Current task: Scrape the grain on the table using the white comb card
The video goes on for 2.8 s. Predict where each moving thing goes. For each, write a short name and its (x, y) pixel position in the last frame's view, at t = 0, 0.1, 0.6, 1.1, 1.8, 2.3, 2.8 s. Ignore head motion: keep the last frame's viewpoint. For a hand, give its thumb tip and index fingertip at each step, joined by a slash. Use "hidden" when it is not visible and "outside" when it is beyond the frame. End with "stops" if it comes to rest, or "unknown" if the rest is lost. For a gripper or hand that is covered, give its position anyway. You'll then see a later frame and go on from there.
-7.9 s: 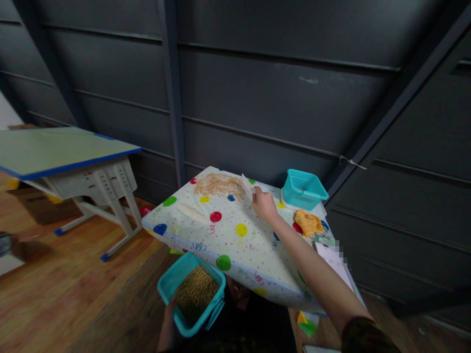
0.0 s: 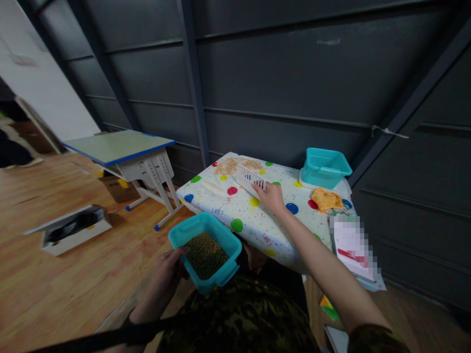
white comb card: (249, 180) (249, 180) (245, 184) (245, 186) (246, 199) (242, 212) (288, 189)
teal plastic tub with beans: (205, 251) (205, 252) (208, 252) (208, 251) (212, 244) (215, 245) (215, 247)
left hand: (190, 247)/(184, 260) (191, 248)/(186, 260) (191, 248)/(188, 261) (195, 248)/(191, 262) (201, 243)/(198, 259) stops
right hand: (254, 185)/(258, 193) (253, 185)/(257, 194) (251, 188)/(258, 198) (251, 190)/(263, 197) (254, 202)/(268, 214) (250, 219)/(263, 237) (290, 193)/(294, 204)

